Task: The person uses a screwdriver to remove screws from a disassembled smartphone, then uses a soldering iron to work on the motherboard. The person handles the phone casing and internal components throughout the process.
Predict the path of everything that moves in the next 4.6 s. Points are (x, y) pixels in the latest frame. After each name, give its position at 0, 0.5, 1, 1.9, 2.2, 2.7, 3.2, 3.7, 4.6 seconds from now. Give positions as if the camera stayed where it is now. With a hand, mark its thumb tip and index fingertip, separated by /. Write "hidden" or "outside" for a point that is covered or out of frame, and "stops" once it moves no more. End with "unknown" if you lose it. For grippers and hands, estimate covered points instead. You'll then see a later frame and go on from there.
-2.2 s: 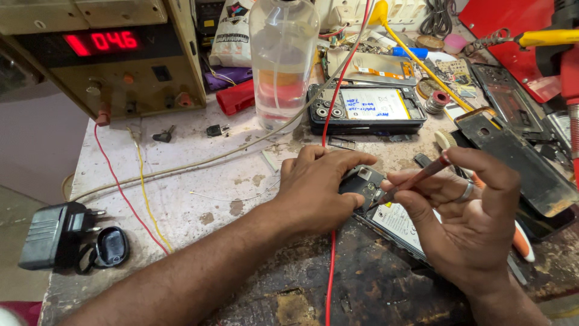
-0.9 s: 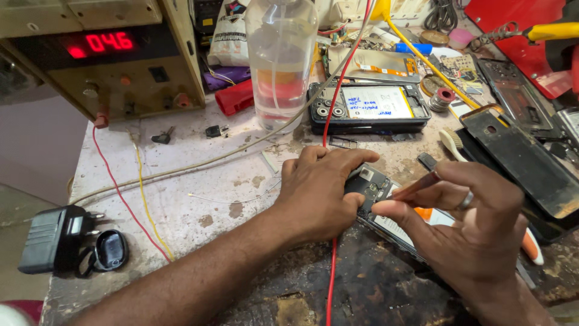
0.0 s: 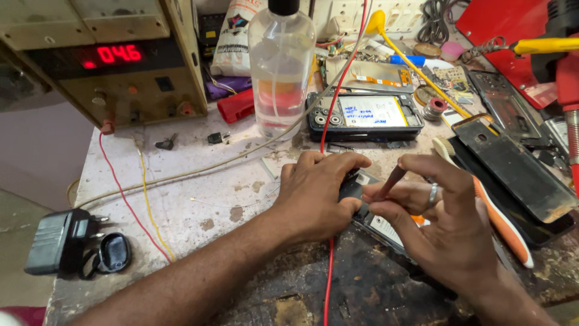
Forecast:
red precision screwdriver: (388, 185) (406, 177) (455, 111) (431, 113) (440, 112) (390, 134) (391, 130) (378, 148) (367, 156)
opened smartphone with orange-stickered battery: (389, 226) (394, 224) (401, 223) (398, 222) (398, 222) (398, 222) (398, 222) (398, 222) (394, 226)
left hand: (358, 209)/(365, 164) (357, 206)/(362, 162) (338, 204)/(351, 147) (319, 183)/(347, 140) (317, 177)/(343, 136) (327, 183)/(340, 132) (358, 185)/(357, 174) (343, 167)/(340, 164) (307, 223)/(349, 215)
right hand: (377, 209)/(413, 160) (387, 197)/(443, 146) (438, 123)/(491, 74) (414, 127)/(457, 87) (422, 128)/(475, 82) (376, 153)/(416, 93) (376, 149)/(424, 89) (366, 167)/(404, 114) (362, 168)/(399, 126)

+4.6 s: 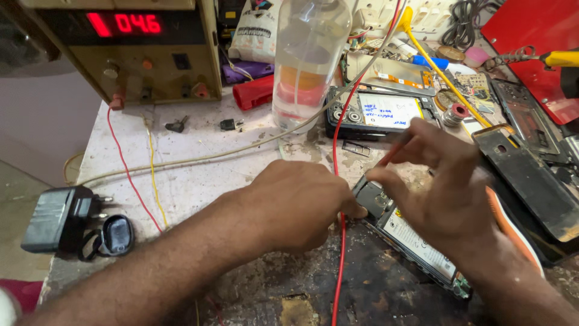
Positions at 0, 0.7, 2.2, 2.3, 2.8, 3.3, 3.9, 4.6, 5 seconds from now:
red precision screwdriver: (387, 158) (390, 165) (439, 153) (431, 179) (429, 188) (429, 200) (418, 204) (412, 201) (418, 199)
left hand: (317, 221)/(361, 216) (333, 221)/(366, 215) (319, 229)/(370, 212) (314, 225)/(363, 214) (328, 223)/(359, 218) (353, 224)/(365, 213) (358, 223)/(369, 214) (362, 225)/(370, 215) (365, 226)/(374, 218)
right hand: (380, 170)/(426, 129) (380, 175)/(426, 137) (404, 171)/(463, 112) (413, 188)/(474, 130) (409, 200)/(477, 150) (406, 213)/(476, 172) (401, 225)/(457, 182) (399, 219)/(456, 172) (391, 227)/(459, 172)

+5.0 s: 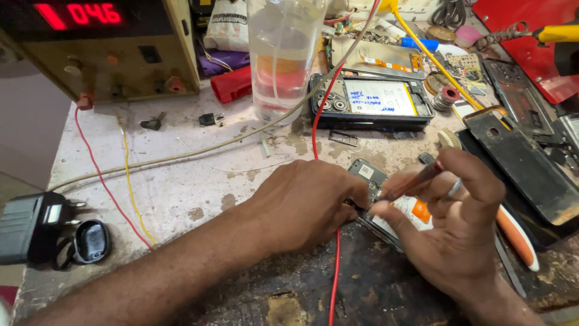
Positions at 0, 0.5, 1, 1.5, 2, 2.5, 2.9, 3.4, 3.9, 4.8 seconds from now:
red precision screwdriver: (404, 187) (429, 171) (407, 176) (394, 188) (454, 126) (398, 198) (401, 187) (396, 187) (448, 170) (404, 191)
opened smartphone with orange-stickered battery: (401, 216) (402, 217) (393, 216) (379, 190) (413, 218) (405, 213) (390, 213) (391, 220) (406, 220) (399, 226)
left hand: (352, 216)/(362, 208) (351, 215)/(354, 206) (355, 211)/(358, 202) (354, 208)/(355, 199) (355, 207)/(355, 198) (353, 183)/(349, 181) (334, 176)/(344, 163) (327, 181)/(345, 178) (334, 189)/(347, 193) (315, 196)/(360, 190)
right hand: (379, 216)/(445, 158) (409, 186)/(481, 129) (399, 195)/(397, 174) (376, 200)/(393, 191) (440, 144)/(438, 132) (379, 212)/(386, 194) (377, 201)/(386, 203) (364, 196)/(388, 200) (445, 186)/(429, 169) (391, 202)/(449, 155)

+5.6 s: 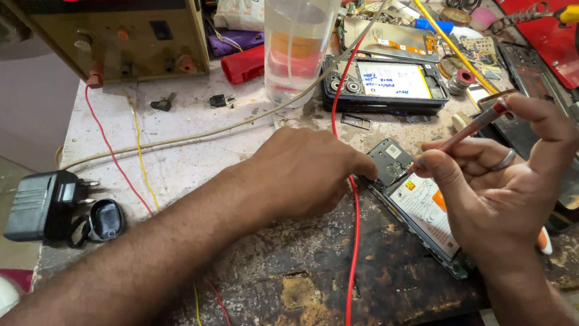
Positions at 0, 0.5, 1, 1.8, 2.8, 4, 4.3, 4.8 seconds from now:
red precision screwdriver: (448, 145) (448, 149) (448, 151) (444, 153) (441, 155) (424, 158) (419, 163) (414, 159)
left hand: (335, 181)/(374, 175) (359, 185)/(376, 188) (359, 184)/(382, 177) (368, 179)/(376, 180) (363, 186)/(376, 190) (346, 187)/(381, 188) (345, 185)/(383, 187) (349, 190)/(383, 188)
right hand: (430, 152)/(501, 111) (433, 153)/(505, 114) (430, 156)/(506, 117) (424, 161)/(505, 121) (423, 161)/(503, 123) (411, 168)/(476, 122) (410, 175)/(470, 126) (408, 173)/(461, 120)

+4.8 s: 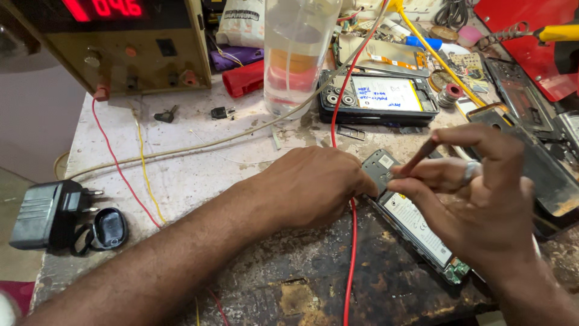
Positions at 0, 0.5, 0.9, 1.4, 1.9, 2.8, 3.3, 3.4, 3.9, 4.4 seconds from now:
red precision screwdriver: (407, 168) (411, 171) (440, 129) (436, 132) (437, 141) (424, 148) (394, 136) (391, 138) (382, 148) (381, 144)
opened smartphone with orange-stickered battery: (413, 213) (412, 215) (412, 211) (409, 208) (410, 208) (406, 210) (400, 213) (400, 213) (400, 213) (409, 220)
left hand: (346, 199)/(378, 197) (343, 201)/(371, 197) (359, 157)/(360, 146) (368, 191)/(385, 141) (370, 195)/(389, 151) (372, 200)/(387, 143) (350, 164)/(335, 170) (343, 142)/(331, 152) (361, 189)/(341, 195) (395, 296)/(370, 202)
right hand: (401, 182)/(450, 132) (398, 183)/(450, 134) (411, 147)/(495, 97) (407, 150)/(499, 102) (409, 157)/(504, 110) (396, 166)/(483, 122) (376, 158)/(434, 104) (375, 158)/(429, 105) (381, 156)/(419, 115) (372, 156)/(412, 120)

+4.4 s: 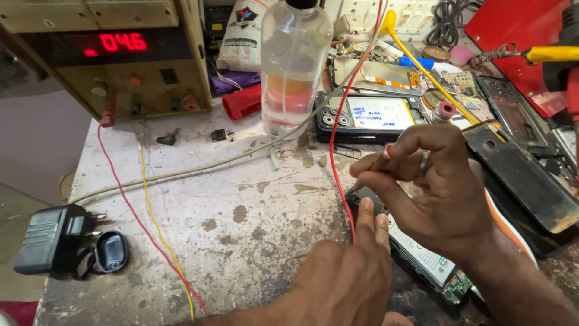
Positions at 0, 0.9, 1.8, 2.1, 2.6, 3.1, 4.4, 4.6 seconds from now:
red precision screwdriver: (375, 165) (534, 167) (497, 200) (470, 239) (459, 240) (453, 241) (437, 125) (395, 108)
opened smartphone with orange-stickered battery: (407, 238) (389, 228) (370, 223) (368, 225) (366, 221) (367, 221) (359, 224) (356, 222)
small black plastic phone cover strip: hidden (443, 189) (456, 212) (425, 254) (418, 264) (420, 258) (425, 251) (420, 247)
left hand: (396, 316)/(368, 220) (378, 302)/(339, 225) (406, 304)/(403, 244) (395, 303)/(404, 238) (393, 298)/(405, 271) (392, 288)/(414, 278) (403, 299)/(396, 281) (401, 308)/(397, 282)
right hand: (367, 176)/(403, 143) (508, 183)/outside (458, 207)/(458, 174) (442, 250)/(434, 223) (428, 257)/(428, 239) (419, 254)/(423, 239) (422, 140)/(479, 87) (376, 130)/(433, 64)

